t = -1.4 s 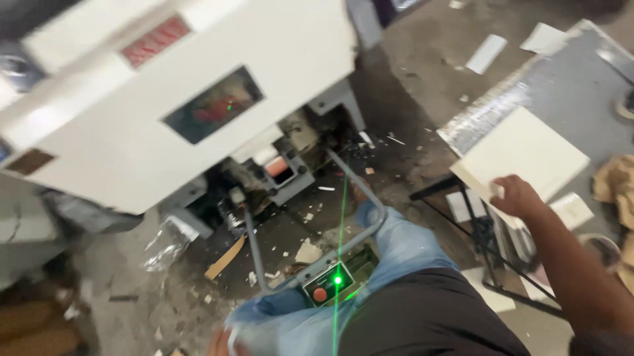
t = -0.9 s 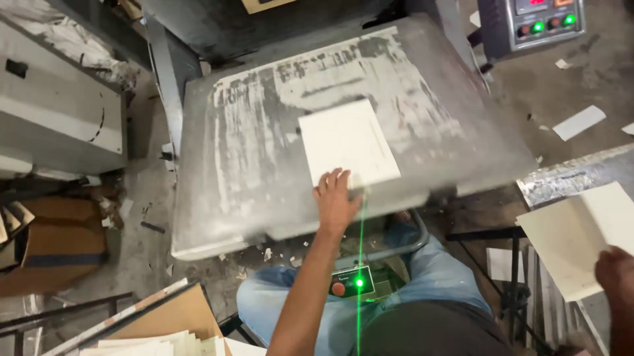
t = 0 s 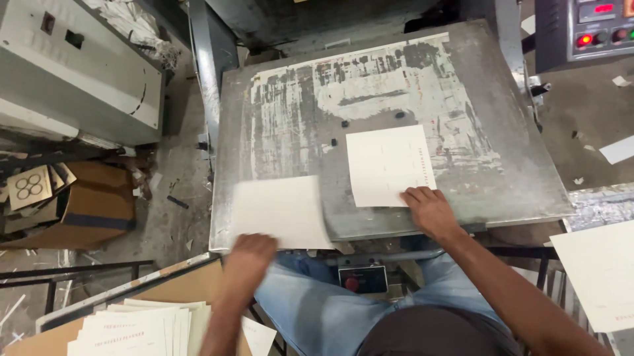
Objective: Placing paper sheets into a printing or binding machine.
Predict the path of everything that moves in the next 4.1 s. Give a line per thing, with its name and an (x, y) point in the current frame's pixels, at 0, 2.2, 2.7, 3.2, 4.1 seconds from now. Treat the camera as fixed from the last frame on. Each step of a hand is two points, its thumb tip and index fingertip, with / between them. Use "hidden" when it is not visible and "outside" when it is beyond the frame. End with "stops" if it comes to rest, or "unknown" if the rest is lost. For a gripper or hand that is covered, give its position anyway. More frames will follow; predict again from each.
cream paper sheet: (280, 212) hidden hidden hidden (96, 350)
cream paper sheet: (390, 165) hidden hidden hidden (351, 178)
cream paper sheet: (602, 272) (602, 272) (628, 298) (613, 304) (593, 183)
right hand: (416, 207)/(405, 194) (456, 217)/(462, 209) (542, 312)/(568, 305) (548, 321)/(561, 310) (595, 242)/(587, 243)

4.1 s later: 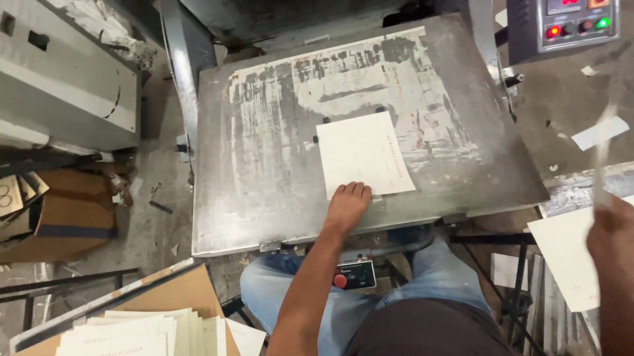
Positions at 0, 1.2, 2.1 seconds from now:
cream paper sheet: (364, 156) outside outside
cream paper sheet: (605, 148) (366, 158) (387, 139)
left hand: (362, 200)/(364, 193) outside (249, 320)/(241, 306)
right hand: (605, 209)/(597, 210) (394, 193)/(388, 182) (419, 167)/(402, 151)

